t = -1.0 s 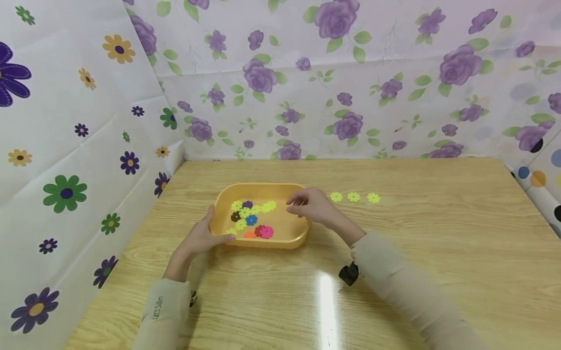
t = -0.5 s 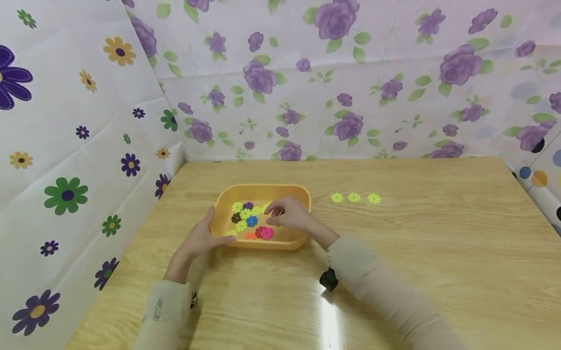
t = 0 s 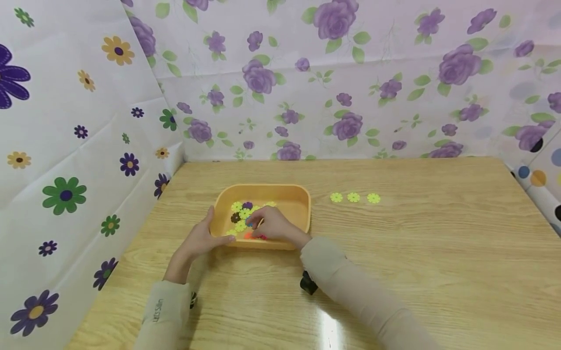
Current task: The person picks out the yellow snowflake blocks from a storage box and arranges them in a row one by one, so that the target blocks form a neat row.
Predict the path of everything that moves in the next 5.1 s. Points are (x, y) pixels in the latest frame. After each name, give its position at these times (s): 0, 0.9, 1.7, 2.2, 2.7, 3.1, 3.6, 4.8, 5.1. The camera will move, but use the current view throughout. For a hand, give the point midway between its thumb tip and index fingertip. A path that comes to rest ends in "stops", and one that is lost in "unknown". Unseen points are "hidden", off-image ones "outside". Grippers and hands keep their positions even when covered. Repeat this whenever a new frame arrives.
yellow snowflake block: (240, 227) (240, 226) (238, 225) (238, 223) (239, 225) (243, 221) (243, 217) (263, 206) (272, 204)
right hand: (247, 227) (242, 232) (244, 230) (241, 220) (236, 224) (241, 222) (238, 217) (256, 208) (265, 205)

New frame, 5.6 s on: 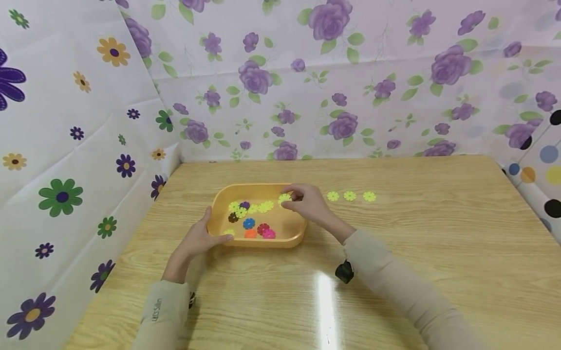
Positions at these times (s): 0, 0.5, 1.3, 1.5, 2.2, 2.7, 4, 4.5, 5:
yellow snowflake block: (285, 199) (309, 192) (348, 182) (358, 180) (384, 186) (388, 194) hidden (385, 197) (385, 197)
right hand: (278, 199) (301, 190) (340, 181) (348, 178) (375, 186) (379, 192) (346, 190) (315, 197) (278, 206)

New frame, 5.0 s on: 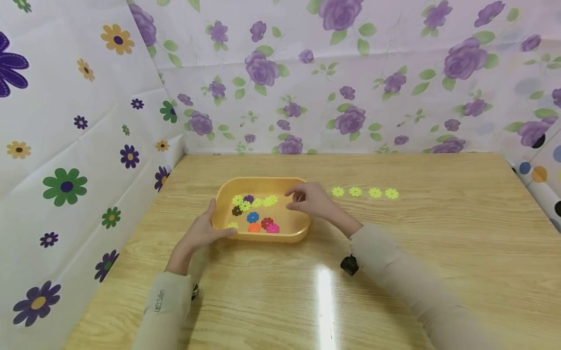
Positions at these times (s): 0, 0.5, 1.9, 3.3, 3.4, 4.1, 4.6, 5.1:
yellow snowflake block: (232, 226) (232, 226) (232, 226) (237, 230) (237, 230) (237, 222) (239, 216) (240, 210)
right hand: (283, 201) (258, 207) (233, 223) (236, 229) (236, 229) (234, 222) (234, 213) (238, 209)

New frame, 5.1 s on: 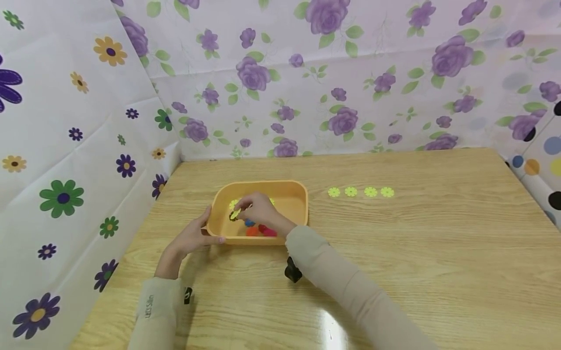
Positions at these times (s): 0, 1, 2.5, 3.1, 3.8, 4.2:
yellow snowflake block: (236, 214) (250, 206) (303, 202) (332, 199) (372, 187) (391, 182)
right hand: (234, 213) (247, 204) (301, 198) (329, 195) (368, 183) (387, 178)

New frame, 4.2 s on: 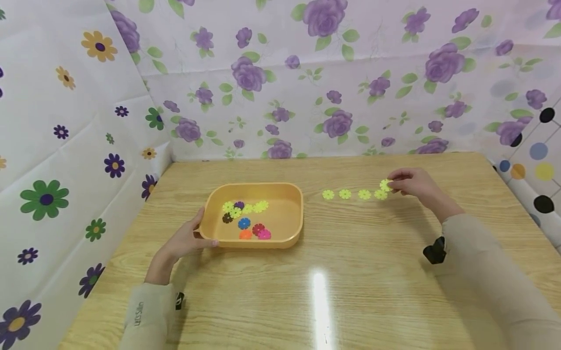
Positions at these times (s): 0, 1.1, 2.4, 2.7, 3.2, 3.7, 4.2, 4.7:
yellow snowflake block: (386, 185) (395, 194) stops
yellow snowflake block: (263, 205) (263, 205) (263, 205) (263, 205) (263, 205) (263, 205) (256, 210) (254, 213)
right hand: (381, 180) (359, 174) (247, 166) (240, 171) (246, 193) (246, 196) (239, 199) (248, 208)

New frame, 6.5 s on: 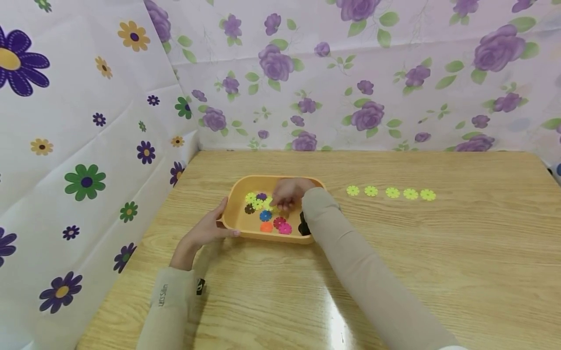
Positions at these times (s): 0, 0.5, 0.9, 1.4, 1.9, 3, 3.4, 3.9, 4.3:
yellow snowflake block: (269, 203) (263, 195) (267, 190) (283, 186) (300, 180) (347, 169) (370, 169) (399, 175) (425, 177)
right hand: (272, 204) (268, 192) (273, 189) (288, 187) (307, 180) (352, 173) (372, 175) (399, 181) (423, 182)

